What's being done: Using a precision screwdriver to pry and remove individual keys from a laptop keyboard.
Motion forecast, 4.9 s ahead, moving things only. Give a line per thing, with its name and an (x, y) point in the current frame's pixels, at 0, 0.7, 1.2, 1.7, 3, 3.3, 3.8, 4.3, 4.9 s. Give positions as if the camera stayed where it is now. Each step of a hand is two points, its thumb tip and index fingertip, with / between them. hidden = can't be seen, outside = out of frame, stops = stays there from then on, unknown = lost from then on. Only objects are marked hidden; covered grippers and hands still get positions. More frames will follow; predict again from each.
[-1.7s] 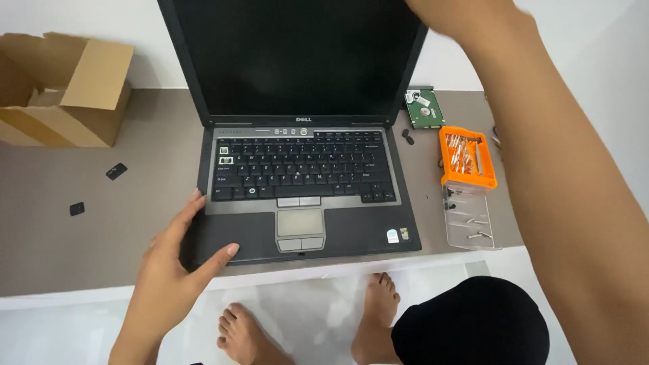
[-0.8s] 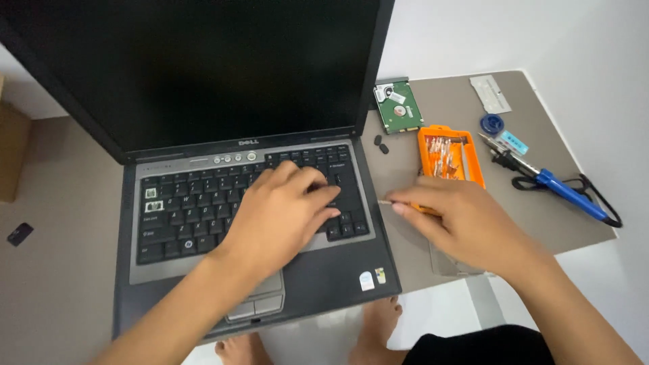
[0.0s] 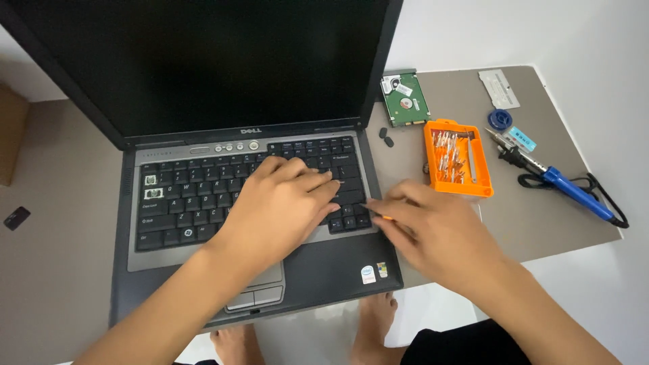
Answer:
orange and black precision screwdriver: (391, 218) (395, 207) (392, 218) (396, 211) (378, 217) (380, 216) (384, 212) stops
left hand: (330, 204)/(333, 192) (320, 203)/(333, 193) (321, 200)/(338, 191) (322, 205)/(330, 192) (335, 209)/(346, 195) (335, 210)/(346, 196) stops
right hand: (378, 220)/(370, 211) (386, 213)/(379, 208) (376, 214)/(372, 209) (382, 212)/(378, 206) (370, 219)/(373, 208) (375, 219)/(380, 212) (380, 215)/(384, 209) (374, 214)/(373, 209) (377, 214)/(381, 209)

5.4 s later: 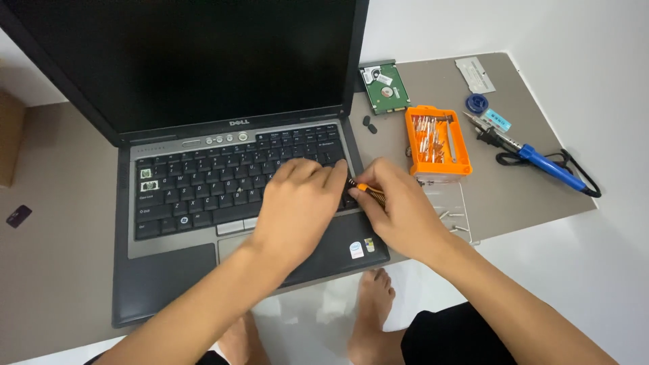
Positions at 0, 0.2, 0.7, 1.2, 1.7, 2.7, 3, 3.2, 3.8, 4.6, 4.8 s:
orange and black precision screwdriver: (367, 190) (366, 190) (365, 186) (353, 192) (339, 198) (382, 180) (381, 165) (374, 171) (362, 176) (348, 183) (379, 165)
black Shift keycap with wire stabilizer: (341, 177) (341, 176) (328, 179) (326, 180) (329, 180) (333, 177) (334, 175) (334, 176) (324, 177) (278, 161) (274, 159)
small metal screwdriver bit: (345, 182) (343, 183) (336, 183) (326, 188) hidden hidden hidden hidden hidden hidden (353, 164)
left hand: (325, 183)/(339, 172) (325, 184)/(335, 165) (306, 182)/(312, 173) (305, 183)/(311, 176) (309, 187)/(315, 183) (315, 179)/(311, 186) (315, 176)/(310, 184) (320, 178)/(315, 186) (314, 186)/(314, 168) (264, 164)/(273, 160) (260, 166)/(267, 161)
right hand: (358, 191)/(359, 184) (354, 193)/(355, 187) (355, 192)/(354, 185) (345, 198)/(344, 195) (334, 202)/(345, 200) (375, 184)/(367, 169) (368, 173)/(364, 159) (352, 181)/(349, 170) (353, 186)/(345, 167) (352, 184)/(341, 172) (376, 173)/(363, 160)

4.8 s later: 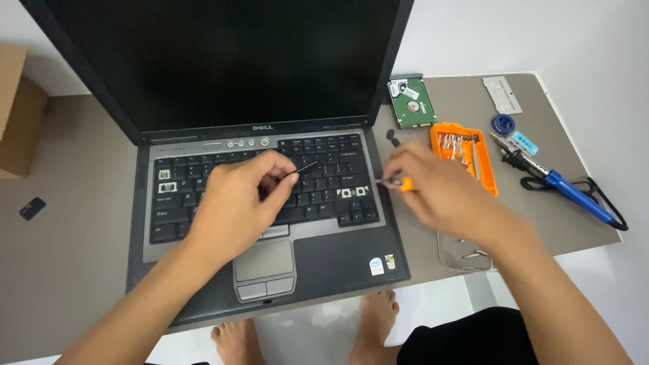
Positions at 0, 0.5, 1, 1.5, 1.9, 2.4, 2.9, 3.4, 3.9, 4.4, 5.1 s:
orange and black precision screwdriver: (408, 185) (432, 195) (416, 195) (409, 196) (413, 177) (390, 171) (399, 164) (415, 166) (426, 165) (389, 179) (377, 203)
black Shift keycap with wire stabilizer: (301, 171) (299, 182) (306, 166) (306, 170) (308, 172) (318, 173) (294, 172) (272, 173) hidden hidden hidden
small metal screwdriver bit: (380, 181) (401, 192) (394, 187) hidden hidden hidden hidden (389, 186) hidden hidden hidden
left hand: (287, 177)/(294, 173) (286, 187)/(292, 175) (291, 175)/(290, 166) (294, 176)/(293, 169) (296, 183)/(288, 188) (310, 181)/(302, 172) (281, 181)/(290, 164) (253, 192)/(263, 173) (294, 195)/(303, 176) (337, 191)/(341, 166) (332, 176)/(332, 184)
right hand: (404, 192)/(391, 177) (429, 198)/(416, 193) (415, 201)/(406, 191) (411, 198)/(408, 194) (397, 184)/(400, 175) (376, 177)/(367, 162) (384, 170)/(374, 159) (408, 174)/(399, 164) (429, 173)/(418, 158) (363, 188)/(356, 175) (373, 180)/(364, 178)

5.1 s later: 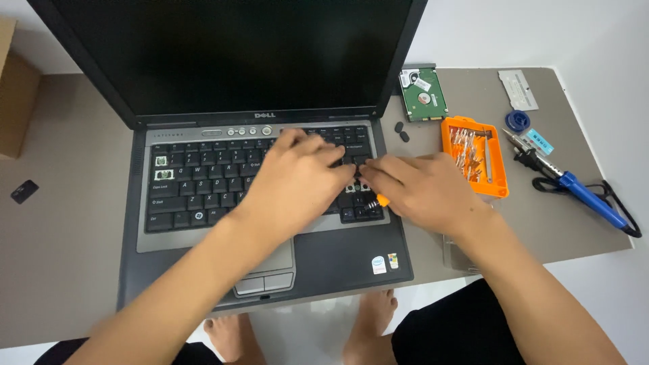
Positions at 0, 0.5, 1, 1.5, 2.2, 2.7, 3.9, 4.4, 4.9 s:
orange and black precision screwdriver: (382, 200) (403, 181) (404, 177) (407, 174) (401, 173) (397, 182) (365, 199) stops
black Enter keycap: (358, 174) (360, 169) (360, 166) (361, 167) (361, 167) (359, 166) (331, 172) stops
left hand: (336, 170)/(337, 178) (340, 173)/(344, 172) (341, 169)/(345, 171) (344, 167)/(348, 171) (343, 172)/(340, 176) (345, 168)/(348, 171) (311, 180)/(319, 169) (318, 180)/(325, 173) (318, 181)/(326, 177)
right hand: (379, 175)/(370, 173) (381, 172)/(370, 166) (379, 172)/(369, 170) (377, 171)/(369, 171) (377, 176)/(373, 166) (383, 179)/(376, 178) (354, 182)/(344, 178) (357, 187)/(347, 181) (347, 189)/(347, 181)

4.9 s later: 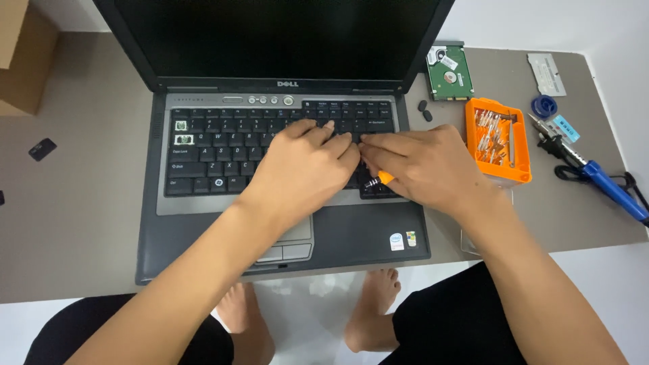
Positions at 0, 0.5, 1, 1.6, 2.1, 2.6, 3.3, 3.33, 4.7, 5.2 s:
orange and black precision screwdriver: (385, 177) (398, 160) (404, 148) (394, 177) (383, 193) (445, 153) (439, 162) (439, 162) (384, 176) (372, 193)
black Enter keycap: (358, 145) (361, 143) (362, 140) (364, 143) (372, 148) (381, 153) stops
left hand: (338, 157)/(347, 153) (333, 145)/(338, 154) (345, 147)/(348, 149) (337, 156)/(347, 156) (339, 164)/(353, 153) (343, 173)/(359, 149) (327, 163)/(362, 147) (328, 163)/(361, 147) (339, 163)/(351, 156) (341, 168)/(349, 163)
right hand: (370, 165)/(370, 157) (368, 155)/(364, 150) (372, 147)/(362, 140) (398, 168)/(366, 158) (397, 173)/(369, 155) (434, 154)/(398, 124) (432, 160)/(404, 130) (432, 160)/(404, 130) (379, 165)/(362, 154) (385, 194)/(361, 158)

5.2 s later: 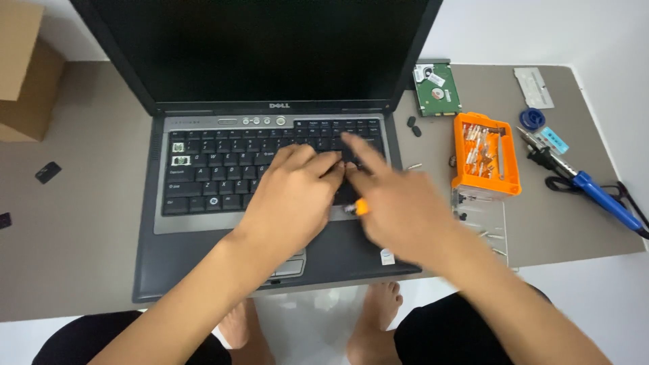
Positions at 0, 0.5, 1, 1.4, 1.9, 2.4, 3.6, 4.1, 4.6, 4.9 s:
orange and black precision screwdriver: (361, 207) (364, 219) (373, 203) (385, 197) (430, 178) (416, 184) (415, 195) (398, 202) (419, 189) (416, 178)
left hand: (329, 183)/(338, 178) (332, 181)/(336, 179) (333, 186)/(337, 179) (328, 185)/(344, 175) (328, 185)/(346, 177) (346, 179)/(352, 176) (321, 186)/(339, 178) (324, 184)/(342, 175) stops
right hand: (373, 208)/(349, 173) (379, 204)/(351, 176) (389, 205)/(355, 184) (387, 207)/(357, 175) (417, 173)/(388, 142) (400, 181)/(379, 166) (390, 183)/(375, 174) (381, 193)/(366, 180) (383, 181)/(363, 170) (383, 177)/(375, 166)

